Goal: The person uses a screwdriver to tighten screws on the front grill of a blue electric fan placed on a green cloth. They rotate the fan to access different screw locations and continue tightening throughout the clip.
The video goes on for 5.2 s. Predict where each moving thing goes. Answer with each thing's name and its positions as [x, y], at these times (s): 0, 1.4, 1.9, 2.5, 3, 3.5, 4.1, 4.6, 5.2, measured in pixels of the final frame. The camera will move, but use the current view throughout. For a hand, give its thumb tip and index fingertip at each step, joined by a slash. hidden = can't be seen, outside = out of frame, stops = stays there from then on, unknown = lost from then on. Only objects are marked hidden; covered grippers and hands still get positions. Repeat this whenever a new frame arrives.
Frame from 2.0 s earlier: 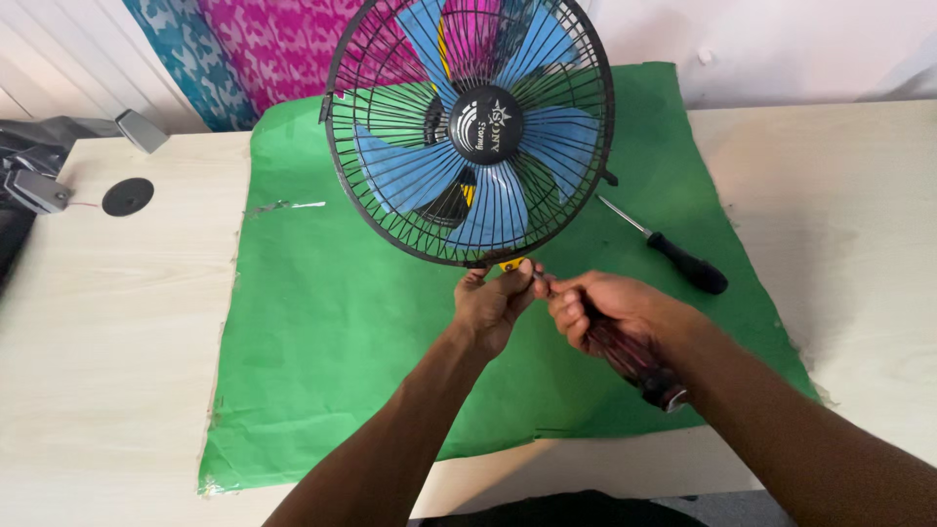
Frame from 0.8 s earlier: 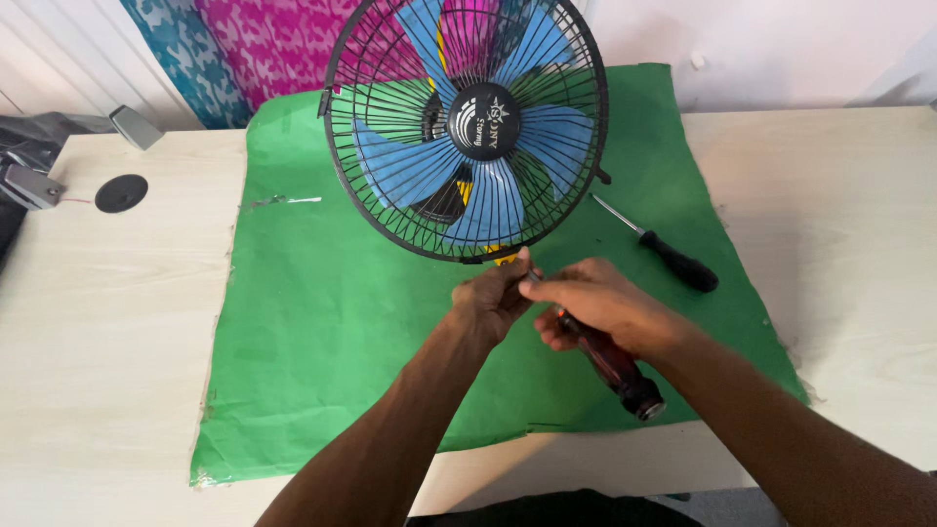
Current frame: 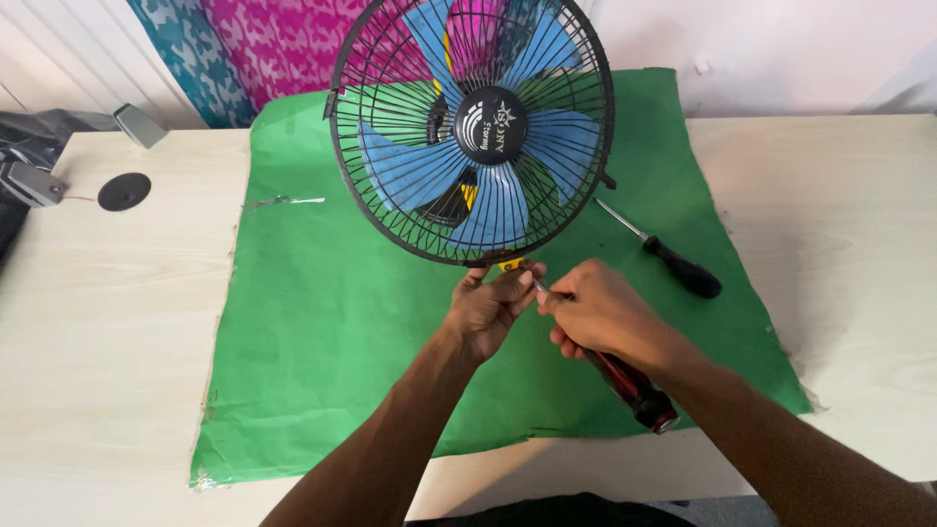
left hand: [523, 276]/[507, 253] [531, 279]/[523, 266] [528, 273]/[508, 266] [532, 268]/[538, 278] [534, 270]/[527, 275] [528, 270]/[522, 262] [531, 269]/[520, 260] [533, 273]/[527, 261] [537, 274]/[532, 259]
right hand: [539, 295]/[545, 318] [554, 295]/[553, 325] [550, 292]/[548, 314] [546, 288]/[540, 313] [542, 298]/[547, 314] [546, 289]/[540, 311] [547, 301]/[563, 311] [544, 289]/[549, 317] [546, 294]/[548, 324]

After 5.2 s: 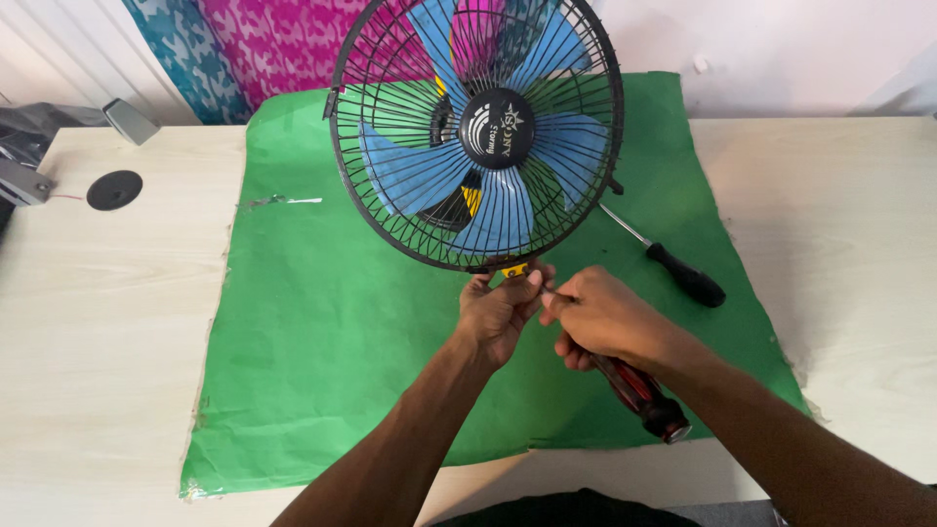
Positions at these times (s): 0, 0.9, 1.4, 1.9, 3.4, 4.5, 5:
red-handled screwdriver: [621, 378] [620, 365] [612, 373] [599, 274] [543, 297] stops
left hand: [536, 276]/[531, 260] [533, 271]/[516, 259] [528, 266]/[524, 261] [506, 253]/[482, 239] [422, 186]/[387, 160] [397, 187]/[362, 172] [441, 315]/[389, 268]
right hand: [545, 295]/[547, 326] [549, 304]/[559, 316] [546, 292]/[542, 315] [605, 246]/[599, 279] [562, 180]/[573, 173] [539, 311]/[567, 296] [530, 333]/[573, 268]

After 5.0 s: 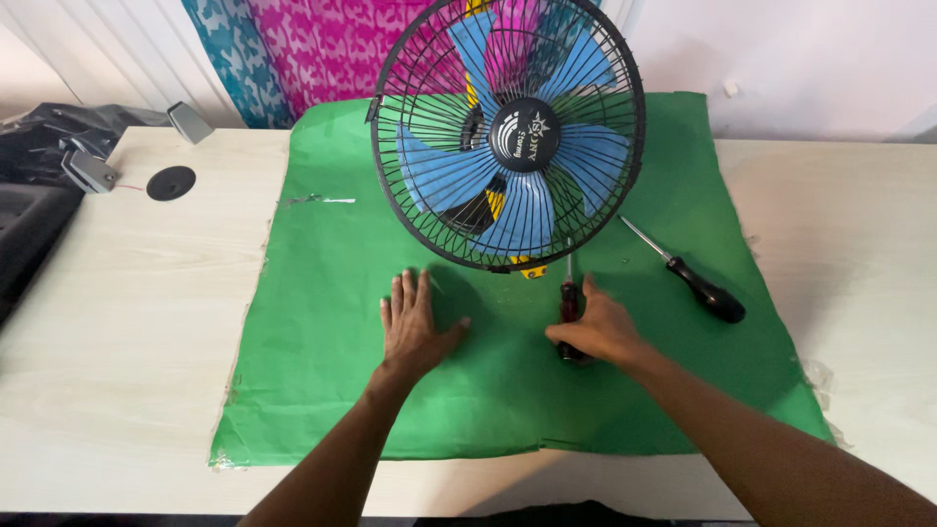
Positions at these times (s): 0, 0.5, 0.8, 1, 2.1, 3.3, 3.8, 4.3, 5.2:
electric fan with blue blades and black grill: [523, 135] [523, 135] [523, 135] [523, 135] [521, 131] [532, 135] [541, 151] stops
red-handled screwdriver: [570, 303] [573, 316] [578, 309] [581, 315] [644, 134] [646, 176] [600, 227] [593, 176] [593, 176]
left hand: [464, 314]/[416, 266] [468, 333]/[423, 275] [469, 332]/[424, 274] [459, 322]/[419, 273] [398, 127]/[418, 120] [390, 153]/[412, 141] [377, 136]/[429, 154] [434, 130]/[465, 129] [459, 143]/[473, 122]
right hand: [551, 336]/[597, 274] [554, 352]/[582, 306] [562, 350]/[597, 280] [566, 349]/[595, 280] [629, 153]/[600, 151] [623, 191]/[613, 200] [597, 258]/[612, 242] [639, 182]/[548, 202] [611, 198]/[546, 214]

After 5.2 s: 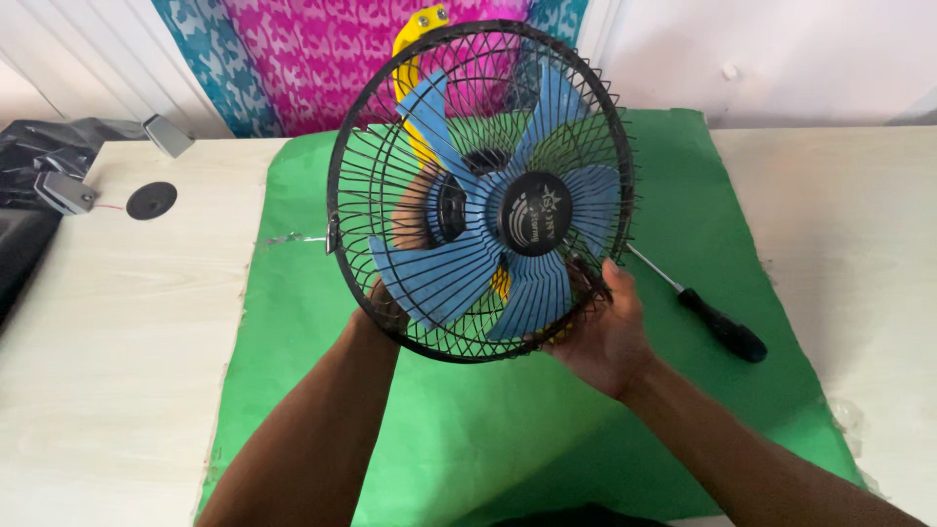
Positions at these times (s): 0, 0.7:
left hand: [439, 193]/[453, 166] [286, 191]/[327, 180]
right hand: [606, 254]/[536, 266] [635, 277]/[633, 245]

